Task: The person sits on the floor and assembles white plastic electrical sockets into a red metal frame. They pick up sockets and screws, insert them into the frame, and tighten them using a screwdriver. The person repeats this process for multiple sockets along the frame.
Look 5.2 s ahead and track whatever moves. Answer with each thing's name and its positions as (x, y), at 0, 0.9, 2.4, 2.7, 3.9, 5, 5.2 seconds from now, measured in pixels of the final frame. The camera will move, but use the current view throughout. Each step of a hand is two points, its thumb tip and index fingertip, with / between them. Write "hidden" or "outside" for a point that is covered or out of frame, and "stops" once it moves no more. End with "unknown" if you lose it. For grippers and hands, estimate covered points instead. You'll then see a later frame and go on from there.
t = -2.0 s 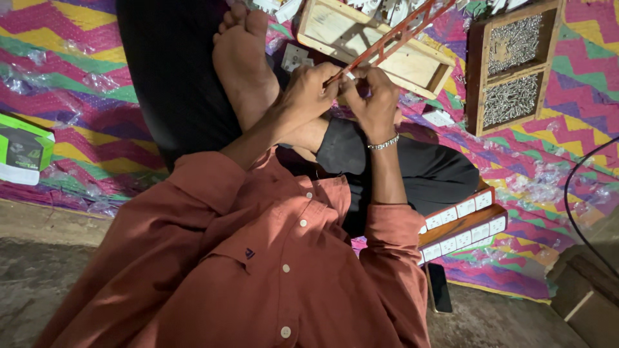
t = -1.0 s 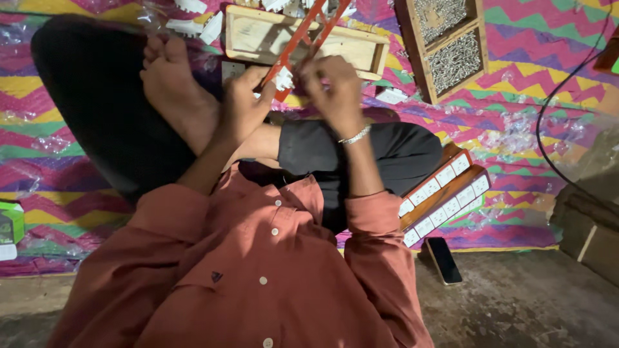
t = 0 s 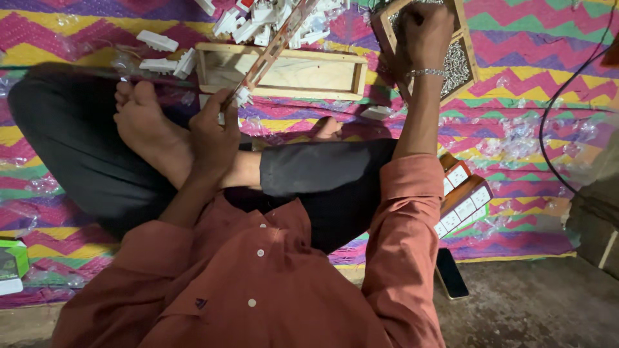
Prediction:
red metal socket frame: (275, 48) (271, 58) (274, 48) (272, 49) (264, 60) (269, 64) (273, 63)
white plastic socket: (242, 97) (243, 100) (240, 113) (238, 113) hidden hidden hidden
left hand: (232, 103)/(229, 89) (235, 105)/(233, 91) (234, 113)/(233, 103) (234, 113)/(232, 103) (236, 113)/(233, 105) (238, 114)/(233, 104) (242, 113)/(236, 107)
right hand: (405, 8)/(407, 0) (413, 8)/(415, 2) (241, 111)/(243, 106) (239, 110)/(242, 105) (236, 116)/(238, 109) (253, 103)/(256, 104) (258, 99)/(262, 106)

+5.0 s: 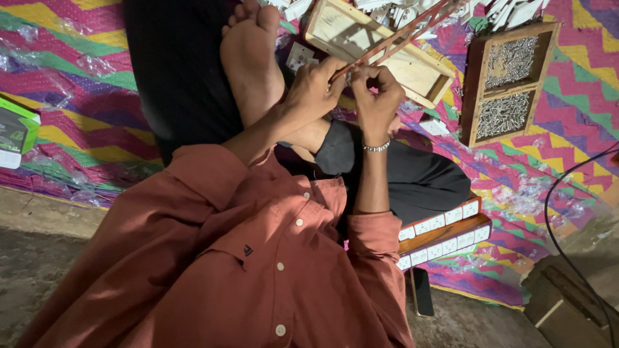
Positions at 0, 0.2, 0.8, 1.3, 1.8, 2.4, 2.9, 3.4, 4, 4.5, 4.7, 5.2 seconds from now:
red metal socket frame: (399, 41) (400, 42) (398, 42) (402, 44) (423, 109) (378, 134) (378, 138) stops
white plastic socket: hidden hidden hidden hidden (354, 100) (341, 104) stops
left hand: (344, 75)/(346, 63) (345, 75)/(344, 67) (345, 75)/(346, 67) (347, 73)/(346, 68) (355, 76)/(347, 86) (344, 89)/(347, 88) (349, 79)/(345, 88) stops
right hand: (362, 71)/(362, 73) (365, 69)/(363, 77) (360, 74)/(359, 74) (365, 69)/(363, 81) (403, 89)/(418, 78) (356, 107)/(357, 87) (351, 109)/(354, 93) (350, 109)/(353, 103) (348, 107)/(354, 93) (348, 108)/(354, 94) (347, 106)/(355, 93) (349, 111)/(350, 89)

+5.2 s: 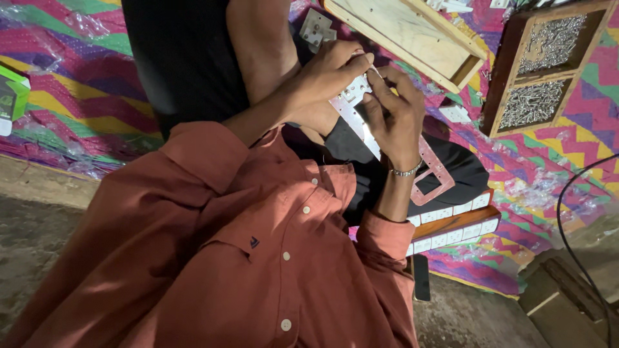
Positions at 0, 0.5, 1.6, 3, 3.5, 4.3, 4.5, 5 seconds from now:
red metal socket frame: (390, 130) (388, 129) (388, 130) (394, 58) (406, 44) (414, 52) stops
white plastic socket: (356, 90) (355, 89) (353, 89) (351, 81) (350, 104) (358, 108) stops
left hand: (372, 57)/(357, 67) (371, 57)/(357, 67) (371, 56)/(362, 66) (360, 99)/(364, 70) (369, 123)/(353, 101) (369, 121)/(354, 113) (369, 116)/(356, 110) (366, 116)/(359, 98)
right hand: (364, 96)/(369, 72) (365, 96)/(370, 73) (374, 90)/(376, 81) (386, 98)/(383, 97) (371, 112)/(373, 109) (368, 119)/(373, 114) (376, 115)/(378, 111) (375, 118)/(375, 113)

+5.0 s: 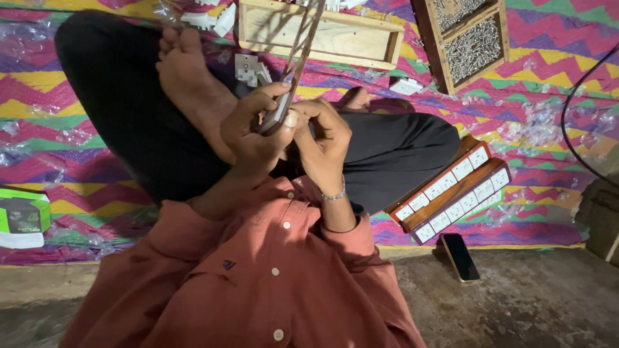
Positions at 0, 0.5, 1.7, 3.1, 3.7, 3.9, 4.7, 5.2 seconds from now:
red metal socket frame: (303, 48) (304, 50) (335, 79) (319, 73) (322, 74) (313, 70) (301, 75) (304, 73)
white plastic socket: (277, 110) (277, 111) (263, 102) (262, 74) (276, 78) stops
left hand: (289, 116)/(275, 103) (287, 116)/(276, 104) (243, 79)/(238, 58) (245, 50)/(248, 46) (259, 50)/(271, 52) (263, 51)/(273, 62) (259, 49)/(272, 60) (258, 45)/(272, 60)
right hand: (293, 114)/(292, 110) (289, 118)/(293, 111) (396, 94)/(395, 91) outside (288, 59)/(288, 62) (277, 62)/(277, 64) (263, 58)/(275, 67) (272, 63)/(274, 63)

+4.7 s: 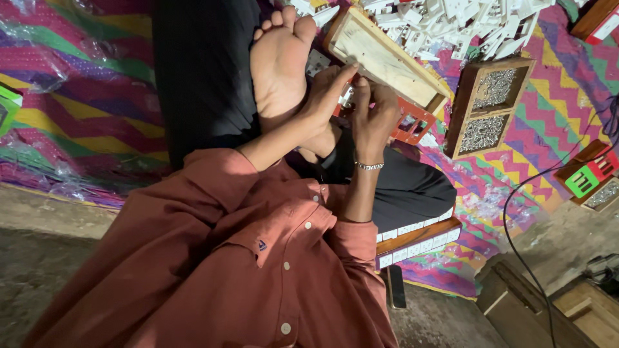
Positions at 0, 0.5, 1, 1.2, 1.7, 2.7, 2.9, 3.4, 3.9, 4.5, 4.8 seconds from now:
red metal socket frame: (381, 108) (386, 108) (385, 109) (388, 108) (388, 108) (389, 108) (387, 108) (387, 110) (387, 112) (396, 107) (420, 114)
white plastic socket: (346, 96) (349, 94) (349, 96) (351, 94) (351, 95) (350, 94) (349, 94) (348, 95) (347, 96) (352, 105) (374, 136)
left hand: (352, 67)/(354, 79) (351, 62)/(353, 79) (353, 64)/(356, 78) (351, 63)/(358, 71) (353, 65)/(357, 77) (353, 64)/(353, 80) (353, 64)/(357, 76) (352, 64)/(355, 79) (351, 66)/(359, 72) (363, 88)/(359, 94) (383, 145)/(379, 127)
right hand: (363, 81)/(364, 92) (378, 94)/(367, 89) (375, 98)/(364, 87) (372, 103)/(374, 79) (373, 105)/(360, 86) (369, 106)/(363, 86) (369, 105)/(360, 84) (369, 102)/(359, 86) (365, 104)/(361, 84) (366, 107)/(372, 110) (380, 148)/(390, 148)

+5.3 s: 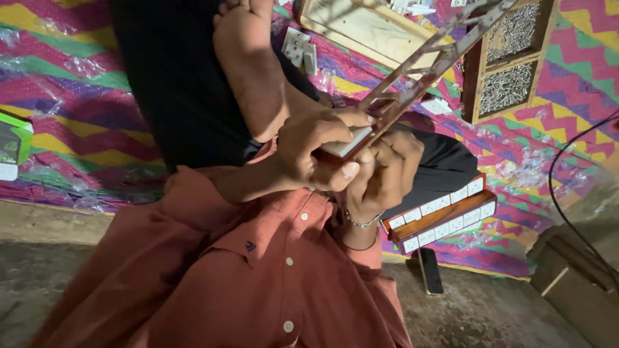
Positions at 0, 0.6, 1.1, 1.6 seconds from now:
red metal socket frame: (421, 70) (423, 77) (424, 74) (416, 55)
white plastic socket: (346, 143) (351, 159) (354, 167) (356, 136)
left hand: (358, 162)/(346, 133) (358, 183)/(346, 152) (357, 198)/(342, 161) (359, 178)/(367, 146)
right hand: (366, 149)/(371, 144) (357, 165)/(370, 154) (357, 173)/(370, 154) (389, 129)/(383, 99)

